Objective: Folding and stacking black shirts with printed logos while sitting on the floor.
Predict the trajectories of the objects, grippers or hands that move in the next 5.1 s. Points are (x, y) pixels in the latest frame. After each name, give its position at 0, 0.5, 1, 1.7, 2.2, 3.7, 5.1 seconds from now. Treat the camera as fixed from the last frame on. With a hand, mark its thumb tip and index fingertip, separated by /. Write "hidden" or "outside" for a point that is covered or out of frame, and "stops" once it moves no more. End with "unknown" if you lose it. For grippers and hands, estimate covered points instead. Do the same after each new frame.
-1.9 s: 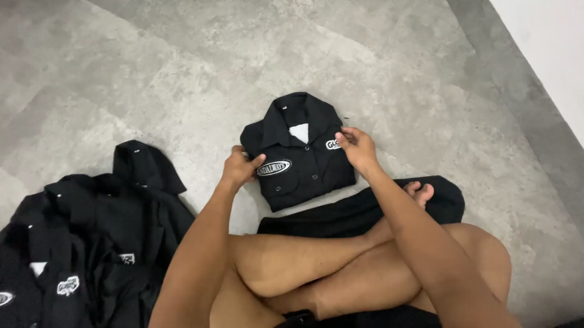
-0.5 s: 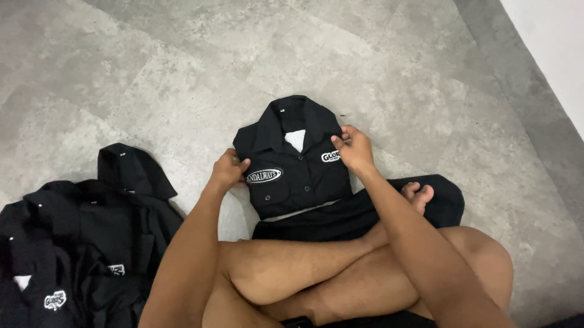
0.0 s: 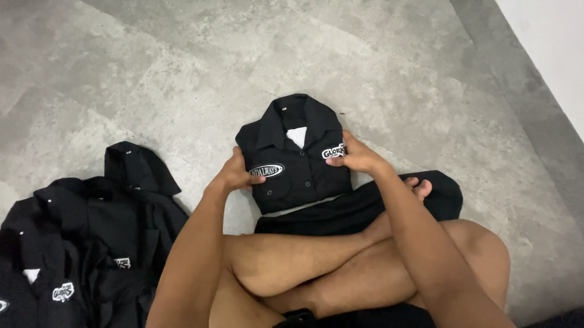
folded black shirt with white logos: (296, 159) (302, 159) (307, 171) (304, 166) (302, 167) (529, 252) (546, 316)
left hand: (268, 181)/(246, 155) (277, 181)/(246, 169) (272, 205)/(256, 187) (268, 172)/(246, 170) (281, 175)/(272, 169) (525, 232)/(532, 198) (521, 273)/(518, 259)
right hand: (322, 159)/(332, 135) (339, 159)/(352, 144) (341, 182)/(353, 172) (335, 157)/(341, 159) (337, 155)/(337, 151) (541, 277)/(552, 279) outside

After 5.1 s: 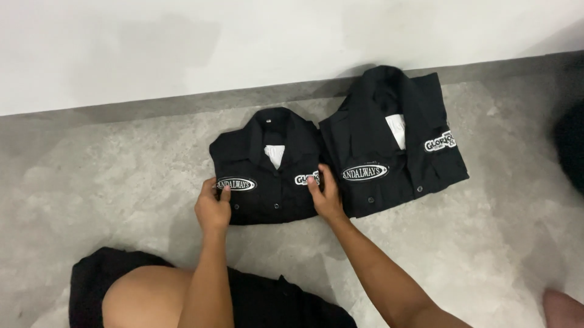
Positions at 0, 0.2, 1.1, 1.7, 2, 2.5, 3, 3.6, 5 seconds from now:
left hand: (226, 186)/(219, 179) (227, 188)/(219, 181) (216, 165)/(202, 161) (229, 180)/(208, 167) (218, 180)/(199, 168) (219, 180)/(212, 172) (222, 179)/(215, 174) (220, 162)/(225, 156) (233, 195)/(223, 192)
right hand: (307, 178)/(318, 164) (311, 167)/(317, 163) (310, 163)/(311, 162) (312, 159)/(313, 166) (310, 159)/(310, 159) (304, 159)/(302, 151) (303, 159)/(303, 156) (307, 156)/(312, 148) (317, 154)/(313, 166)

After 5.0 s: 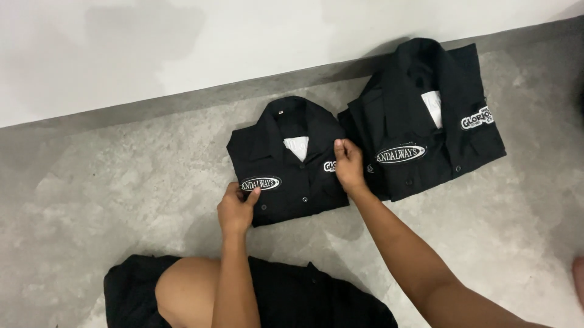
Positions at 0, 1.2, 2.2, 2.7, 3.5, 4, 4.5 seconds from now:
left hand: (259, 190)/(246, 188) (243, 175)/(243, 175) (258, 185)/(242, 184) (261, 182)/(242, 181) (252, 181)/(242, 179) (251, 192)/(243, 188) (278, 188)/(249, 155)
right hand: (339, 140)/(335, 153) (341, 142)/(334, 151) (330, 169)/(337, 162) (329, 169)/(337, 161) (332, 166)/(335, 158) (332, 162)/(340, 154) (301, 168)/(318, 135)

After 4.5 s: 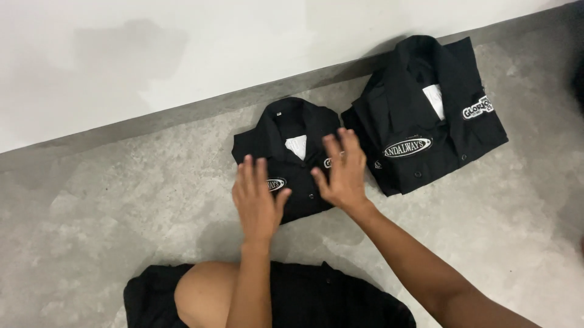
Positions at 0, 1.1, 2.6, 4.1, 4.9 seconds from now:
left hand: (291, 190)/(260, 159) (269, 144)/(263, 135) (302, 107)/(298, 112) (257, 126)/(254, 121) (280, 166)/(236, 155)
right hand: (312, 169)/(327, 136) (311, 155)/(308, 136) stops

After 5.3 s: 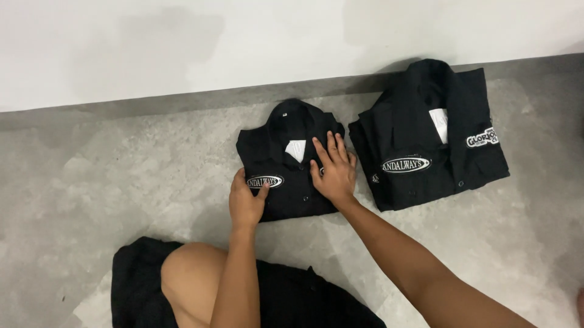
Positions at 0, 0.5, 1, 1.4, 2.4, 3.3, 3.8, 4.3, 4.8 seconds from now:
left hand: (267, 182)/(242, 168) (267, 189)/(244, 180) (279, 183)/(247, 177) (269, 181)/(248, 179) (268, 188)/(251, 183) (268, 188)/(250, 185) (267, 186)/(249, 178) (272, 184)/(250, 176) (272, 184)/(253, 171)
right hand: (313, 160)/(313, 139) (314, 162)/(315, 140) (315, 161)/(317, 141) (315, 161)/(316, 140) (316, 160)/(316, 140) (315, 159)/(316, 140) (315, 158)/(316, 138) (347, 198)/(346, 196) (395, 207)/(401, 202)

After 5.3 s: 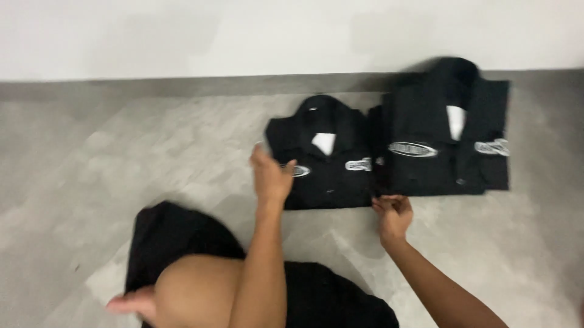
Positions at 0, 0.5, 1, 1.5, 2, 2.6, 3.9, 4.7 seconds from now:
left hand: (293, 161)/(259, 144) (141, 281)/(95, 268) outside outside outside outside outside outside
right hand: (381, 200)/(387, 197) (288, 209)/(296, 210) outside outside outside outside outside (56, 309)/(36, 327)

